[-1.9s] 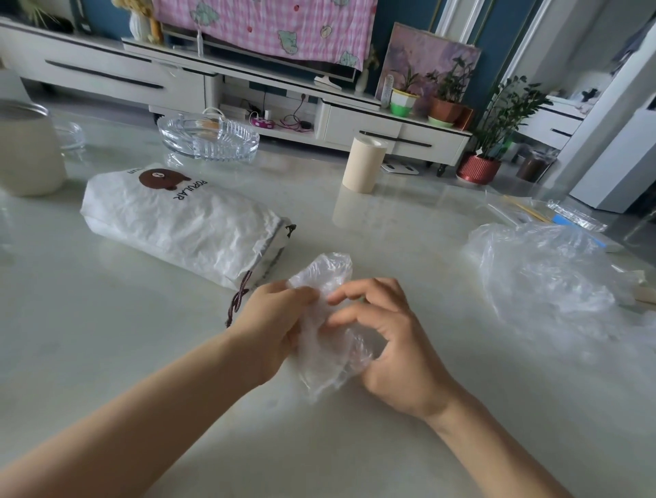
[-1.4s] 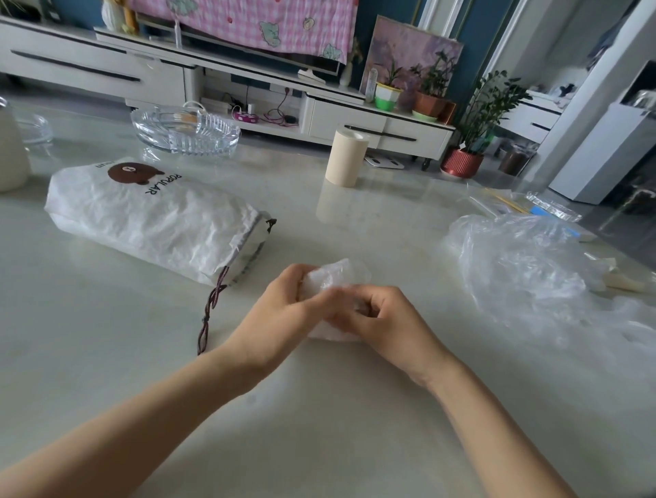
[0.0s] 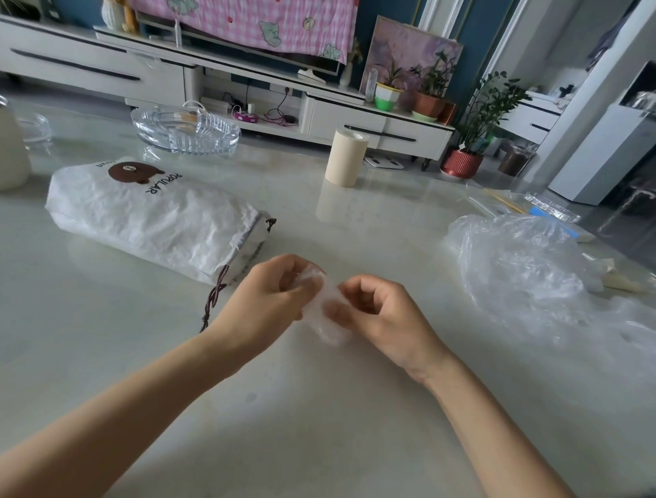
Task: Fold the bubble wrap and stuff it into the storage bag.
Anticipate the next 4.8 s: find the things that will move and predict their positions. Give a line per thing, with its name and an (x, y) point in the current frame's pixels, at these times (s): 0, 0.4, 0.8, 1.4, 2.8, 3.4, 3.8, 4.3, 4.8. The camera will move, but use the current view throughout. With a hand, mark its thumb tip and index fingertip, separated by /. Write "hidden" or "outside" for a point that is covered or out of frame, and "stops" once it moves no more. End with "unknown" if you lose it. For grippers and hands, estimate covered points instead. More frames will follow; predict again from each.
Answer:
white drawstring storage bag with bear print: (157, 220) (157, 220) (157, 220) (157, 220) (306, 245) (171, 218) (178, 224) stops
clear plastic wrap: (325, 306) (343, 277) (346, 280) (330, 289) hidden hidden hidden hidden hidden
clear plastic wrap: hidden hidden hidden hidden hidden (493, 264) (379, 249) (358, 297) (378, 338)
left hand: (317, 274)/(326, 280) (322, 315)/(334, 327) (321, 253)/(327, 234) (349, 293)/(345, 313) (380, 310)/(394, 281) (290, 266)/(275, 234) (325, 263)/(328, 241) (332, 307)/(311, 310) (300, 311)/(314, 329)
right hand: (320, 307)/(326, 305) (344, 302)/(361, 290) (351, 293)/(352, 286) (334, 297)/(331, 290) (360, 274)/(370, 258) (483, 302)/(479, 291) (352, 290)/(347, 287) (391, 295)/(381, 288) (438, 317)/(430, 292)

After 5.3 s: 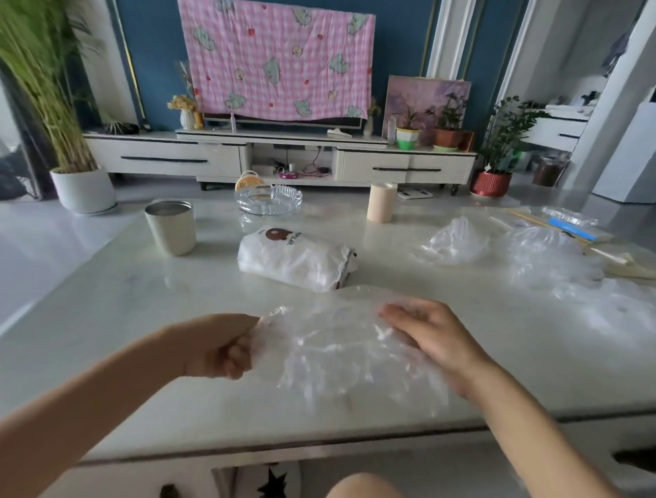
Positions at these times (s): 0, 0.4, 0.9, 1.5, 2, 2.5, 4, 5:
clear plastic wrap: (343, 349) (311, 351) (309, 356) (307, 354) (304, 343) (308, 354) (251, 345) (223, 341)
left hand: (265, 333)/(267, 342) (265, 297)/(278, 296) (285, 396)/(289, 315) (291, 385)/(287, 350) (248, 342)/(262, 332) (271, 325)/(254, 351) (179, 254)/(186, 270) (198, 272)/(215, 269)
right hand: (375, 313)/(374, 313) (348, 296)/(355, 276) (325, 376)/(335, 313) (334, 382)/(330, 369) (334, 373)/(336, 375) (340, 321)/(352, 320) (224, 295)/(228, 296) (236, 288)/(226, 286)

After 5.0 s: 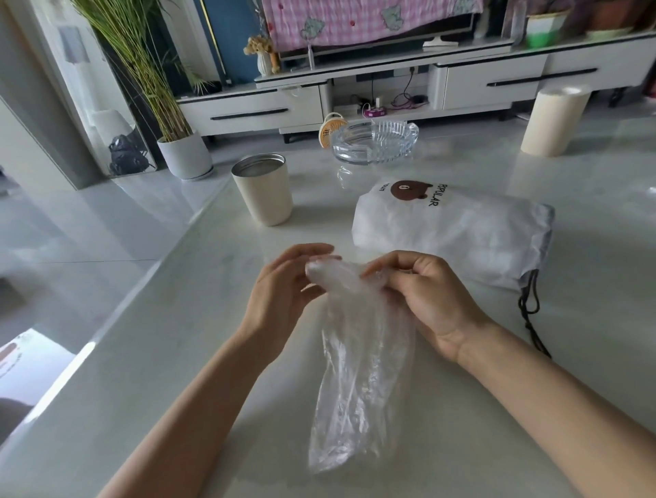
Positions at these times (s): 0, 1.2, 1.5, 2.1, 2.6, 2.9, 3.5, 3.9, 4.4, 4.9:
clear plastic wrap: (359, 359) (340, 292) (342, 285) (350, 282) (350, 302) (331, 284) (333, 314) (355, 281) (353, 280) (599, 175)
left hand: (312, 254)/(334, 249) (341, 264)/(364, 274) (348, 282)/(351, 272) (347, 275)/(347, 270) (350, 296)/(342, 295) (314, 266)/(309, 265) (332, 274)/(341, 279) (336, 269)/(350, 281) (356, 289)/(347, 261) (541, 218)/(490, 171)
right hand: (367, 277)/(359, 282) (331, 297)/(361, 321) (339, 297)/(364, 315) (351, 279)/(339, 277) (364, 301)/(353, 316) (389, 297)/(359, 310) (320, 322)/(325, 323) (349, 278)/(343, 284) (358, 278)/(366, 278) (602, 179)/(629, 166)

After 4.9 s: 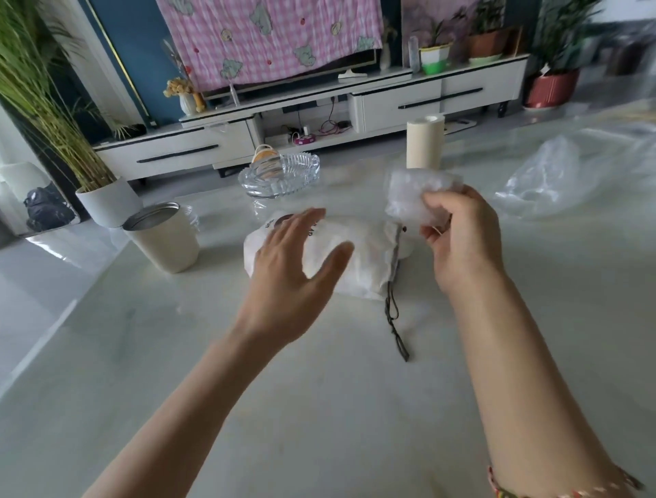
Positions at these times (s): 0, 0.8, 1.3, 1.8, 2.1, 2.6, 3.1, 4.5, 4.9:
white drawstring storage bag with bear print: (330, 252) (317, 251) (325, 240) (313, 243) stops
clear plastic wrap: (418, 197) (373, 251) hidden hidden hidden hidden hidden hidden hidden
clear plastic wrap: (550, 180) (550, 180) (550, 180) (544, 174) (487, 206) (451, 320) (439, 325) (435, 290) (456, 296)
left hand: (358, 244)/(334, 204) (372, 239)/(392, 225) (399, 278)/(390, 242) (439, 280)/(444, 258) (454, 275)/(457, 253) (459, 302)/(450, 294) (467, 297)/(442, 278) (407, 270)/(406, 296) (398, 269)/(381, 270)
right hand: (423, 200)/(433, 189) (367, 247)/(390, 234) (393, 253)/(386, 248) (551, 218)/(521, 199) (492, 236)/(472, 244) (488, 289)/(479, 284) (453, 237)/(431, 233) (474, 261)/(506, 277) (495, 255)/(551, 260)

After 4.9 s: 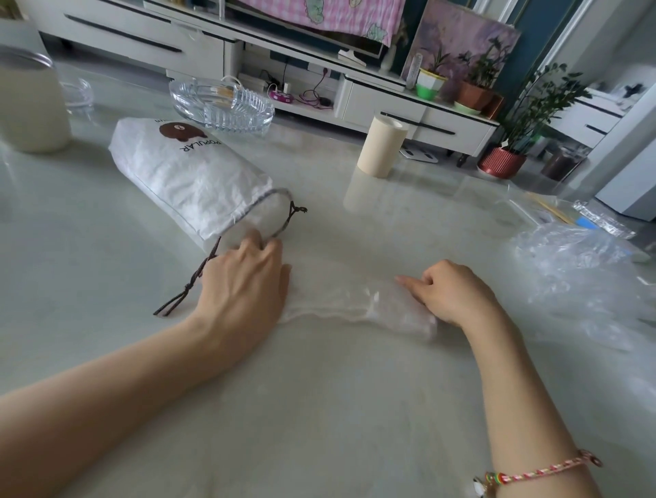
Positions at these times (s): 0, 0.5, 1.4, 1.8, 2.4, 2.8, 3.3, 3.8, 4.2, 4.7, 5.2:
clear plastic wrap: (354, 303) (359, 338) (350, 339) (315, 318) (286, 334) (251, 263) (291, 252) (287, 237) (304, 251) (309, 264) (308, 276)
left hand: (291, 251)/(275, 246) (336, 275)/(307, 273) (293, 180)/(275, 211) (309, 250)/(305, 270) (315, 274)/(336, 289) (282, 235)/(276, 252) (312, 218)/(332, 250) (287, 239)/(292, 235) (303, 257)/(319, 254) (280, 269)/(317, 261) (295, 278)/(301, 269)
right hand: (393, 274)/(435, 296) (338, 304)/(319, 278) (332, 274)/(334, 274) (331, 251)/(319, 241) (347, 261)/(326, 250) (275, 287)/(254, 262) (285, 268)/(302, 288) (321, 256)/(335, 262) (305, 257)/(300, 248) (320, 277)/(332, 272) (326, 290)/(326, 297)

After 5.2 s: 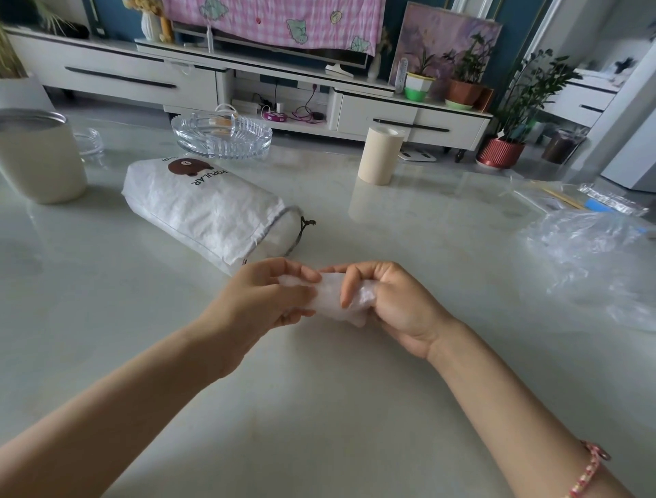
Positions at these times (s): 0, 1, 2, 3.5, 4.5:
white drawstring storage bag with bear print: (211, 213) (211, 213) (211, 213) (309, 226) (290, 233)
left hand: (313, 296)/(318, 286) (333, 289)/(331, 268) (333, 285)/(338, 268) (367, 280)/(377, 259) (414, 355)/(412, 344)
right hand: (343, 304)/(345, 311) (325, 304)/(336, 306) (342, 285)/(330, 278) (362, 260)/(356, 244) outside/(642, 394)

